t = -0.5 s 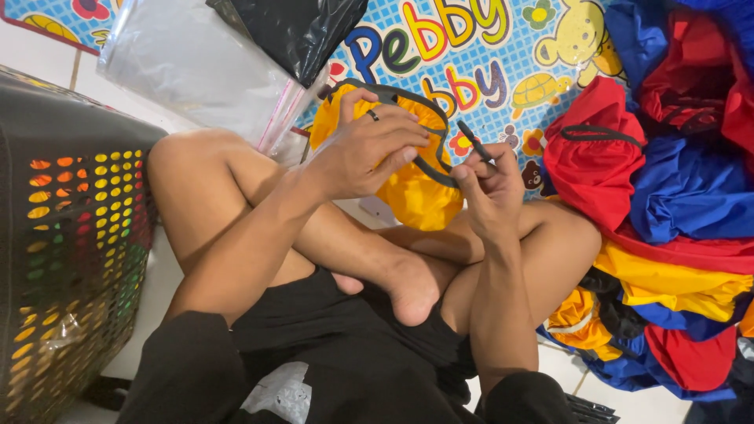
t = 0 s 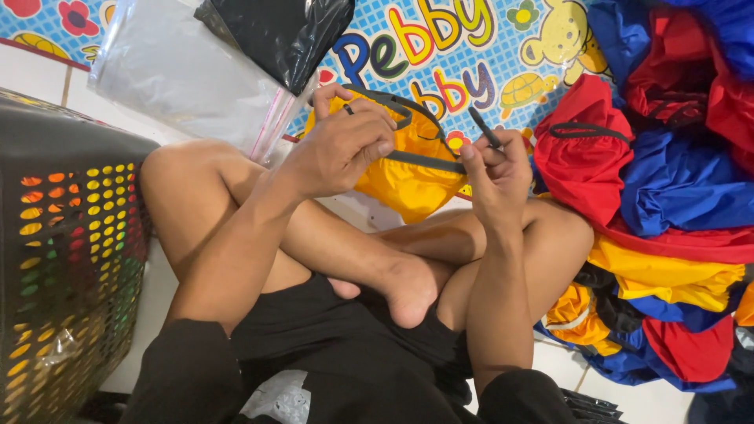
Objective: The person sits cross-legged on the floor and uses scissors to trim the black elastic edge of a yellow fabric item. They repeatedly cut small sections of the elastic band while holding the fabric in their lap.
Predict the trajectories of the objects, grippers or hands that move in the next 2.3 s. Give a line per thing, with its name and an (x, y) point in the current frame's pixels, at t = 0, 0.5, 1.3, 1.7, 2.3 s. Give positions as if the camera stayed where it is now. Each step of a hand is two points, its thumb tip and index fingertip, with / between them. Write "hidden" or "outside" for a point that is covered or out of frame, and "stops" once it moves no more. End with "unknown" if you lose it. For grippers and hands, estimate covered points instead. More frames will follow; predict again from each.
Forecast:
small black scissors: (485, 130) (464, 140) (500, 128) (518, 132) (487, 121)
left hand: (394, 144)/(386, 153) (390, 141)/(389, 147) (362, 127)/(367, 129) (348, 106)/(347, 116) (408, 148)/(399, 156)
right hand: (467, 147)/(478, 143) (451, 161)/(458, 158) (475, 149)/(491, 144) (493, 151)/(511, 150) (460, 139)/(470, 133)

